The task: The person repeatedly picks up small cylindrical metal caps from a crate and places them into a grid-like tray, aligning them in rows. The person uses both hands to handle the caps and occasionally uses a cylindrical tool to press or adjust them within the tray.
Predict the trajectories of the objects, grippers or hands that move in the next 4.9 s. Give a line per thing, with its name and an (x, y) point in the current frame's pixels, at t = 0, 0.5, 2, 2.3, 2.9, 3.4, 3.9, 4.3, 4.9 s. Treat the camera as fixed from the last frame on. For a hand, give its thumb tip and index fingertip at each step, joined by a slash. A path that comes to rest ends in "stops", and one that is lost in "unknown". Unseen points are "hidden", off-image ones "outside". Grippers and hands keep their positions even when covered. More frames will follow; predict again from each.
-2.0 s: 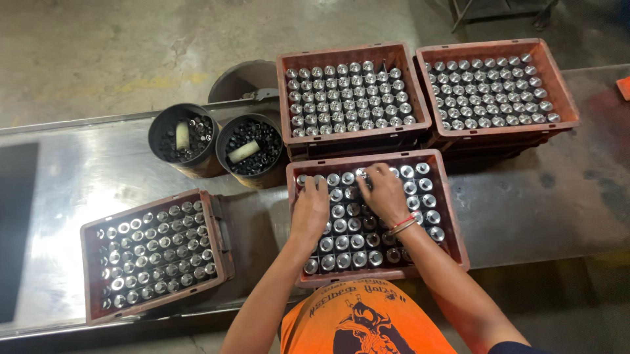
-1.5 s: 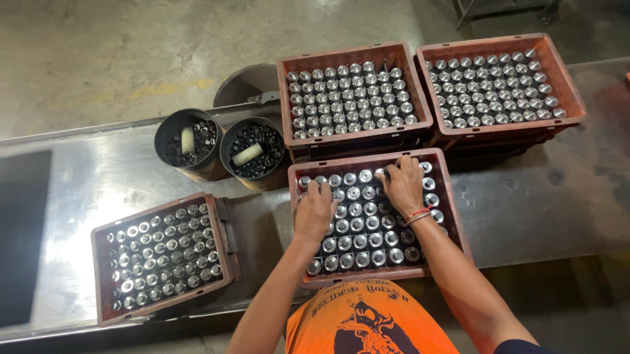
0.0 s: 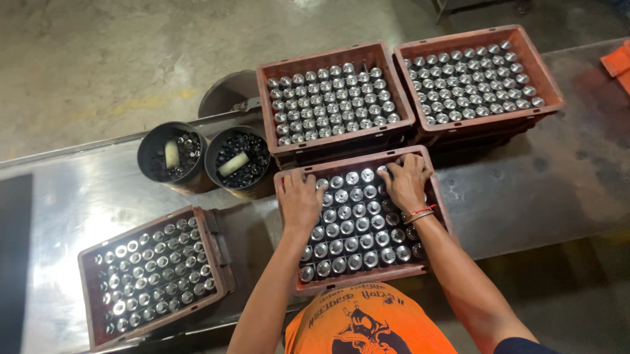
shiny metal cylinder: hidden hidden (335, 177) (325, 187) hidden hidden hidden hidden hidden
shiny metal cylinder: hidden hidden hidden hidden hidden (410, 166) (451, 152) (411, 163) (412, 164)
left hand: (323, 188)/(311, 182) (326, 182)/(315, 179) (326, 171)/(322, 172) (320, 166)/(322, 174) (340, 189)/(340, 174) (296, 186)/(283, 183) (272, 179)/(271, 178) (302, 192)/(289, 176) (306, 194)/(292, 183)
right hand: (376, 168)/(386, 164) (382, 176)/(394, 154) (395, 179)/(408, 163) (393, 169)/(399, 156) (404, 165)/(414, 148) (402, 167)/(409, 158) (487, 143)/(470, 141) (408, 169)/(418, 159) (409, 181)/(418, 171)

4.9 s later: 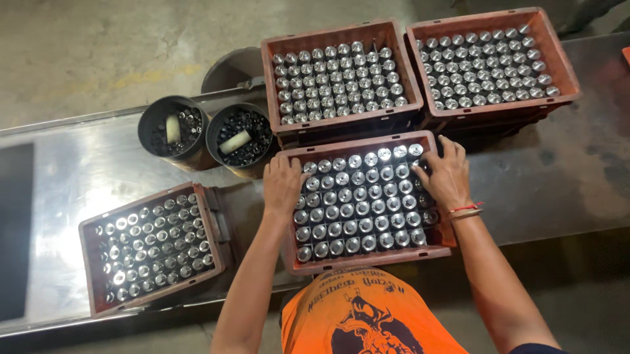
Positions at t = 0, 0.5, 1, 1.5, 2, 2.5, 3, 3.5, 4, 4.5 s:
left hand: (307, 175)/(294, 163) (329, 185)/(328, 173) (323, 180)/(320, 169) (332, 183)/(318, 163) (352, 181)/(349, 170) (375, 176)/(373, 167) (374, 158)/(358, 146) (378, 178)/(379, 165) (379, 179)/(377, 166) (379, 198)/(380, 188)
right hand: (413, 167)/(423, 156) (420, 165)/(427, 157) (414, 165)/(421, 151) (416, 169)/(420, 161) (400, 173)/(407, 167) (417, 169)/(416, 166) (393, 177)/(398, 169) (392, 164)/(396, 158) (394, 167)/(403, 153) (392, 188)/(402, 180)

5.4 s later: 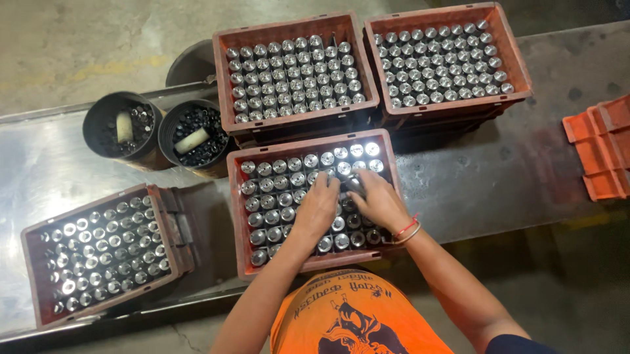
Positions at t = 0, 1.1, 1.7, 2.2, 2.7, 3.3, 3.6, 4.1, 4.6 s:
shiny metal cylinder: hidden hidden hidden hidden hidden hidden hidden (378, 183) (397, 178)
left hand: (336, 195)/(334, 185) (326, 196)/(311, 181) (318, 193)/(306, 183) (308, 201)/(293, 194) (306, 202)/(296, 197) (284, 207)/(272, 195) (275, 205)/(262, 196) (251, 205)/(241, 195) (271, 206)/(262, 193)
right hand: (350, 193)/(353, 171) (358, 188)/(368, 186) (404, 157)/(393, 161) (363, 190)/(366, 191) (375, 191)/(380, 180) (383, 185)/(386, 172) (382, 195)/(386, 184) (375, 188)/(381, 176) (416, 167)/(410, 160)

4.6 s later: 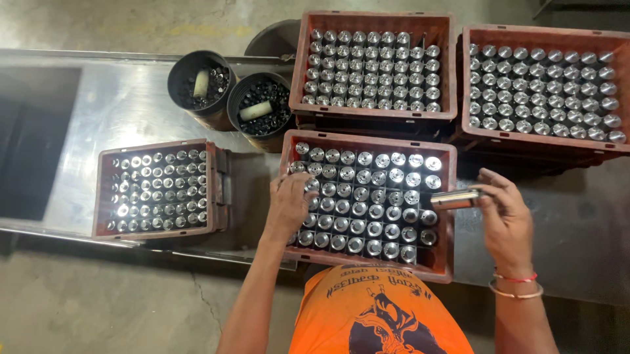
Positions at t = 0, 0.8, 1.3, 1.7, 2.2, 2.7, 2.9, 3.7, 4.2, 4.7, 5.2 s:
shiny metal cylinder: hidden hidden hidden hidden (429, 218) (460, 213) (447, 217) hidden hidden hidden hidden
left hand: (315, 191)/(310, 176) (331, 190)/(322, 186) (308, 164)/(319, 176) (338, 192)/(339, 178) (328, 201)/(325, 185) (331, 208)/(323, 202) (322, 198)/(316, 194) (338, 210)/(336, 200) (346, 208)/(335, 202) (352, 216)/(344, 193) (363, 215)/(349, 209)
right hand: (481, 195)/(475, 185) (428, 205)/(432, 197) (426, 197)/(442, 181) (422, 204)/(438, 194) (423, 223)/(437, 214) (481, 212)/(473, 200) (430, 214)/(433, 203) (411, 223)/(423, 216) (414, 218)/(424, 212) (410, 220)/(416, 208) (390, 216)/(400, 209)

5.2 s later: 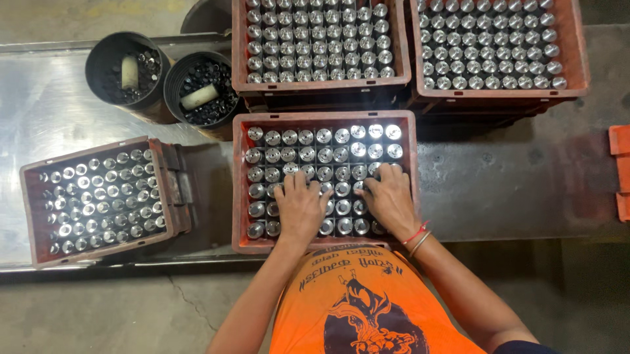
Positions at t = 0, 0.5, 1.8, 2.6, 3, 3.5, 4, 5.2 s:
left hand: (330, 195)/(315, 192) (311, 178)/(299, 177) (336, 198)/(333, 186) (280, 192)/(262, 184) (229, 184)/(244, 174) (280, 201)/(268, 191) (261, 185)/(243, 168) (263, 194)/(255, 186)
right hand: (356, 192)/(366, 184) (413, 167)/(394, 175) (414, 163)/(392, 161) (343, 214)/(353, 199) (340, 214)/(349, 203) (342, 213)/(344, 190) (333, 212)/(346, 197) (318, 218)/(325, 209)

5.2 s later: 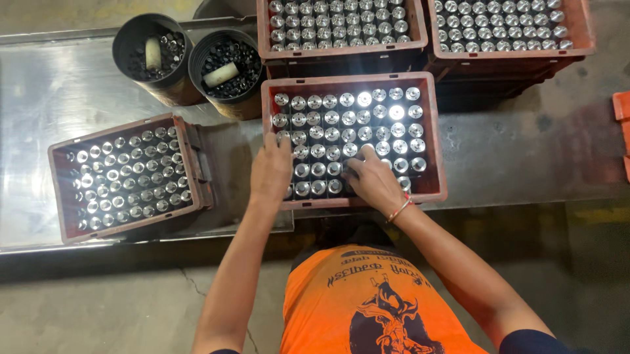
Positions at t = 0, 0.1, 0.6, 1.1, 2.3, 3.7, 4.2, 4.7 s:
left hand: (292, 154)/(284, 146) (288, 155)/(283, 146) (300, 163)/(283, 147) (309, 165)/(292, 159) (307, 162)/(290, 155) (323, 172)/(319, 158) (321, 171)/(323, 166) (339, 173)/(355, 164)
right hand: (345, 176)/(351, 167) (340, 169)/(348, 162) (331, 167)/(343, 165) (368, 135)/(357, 141) (385, 162)/(392, 154) (382, 171)/(385, 165) (382, 177)/(385, 165) (400, 170)/(408, 158)

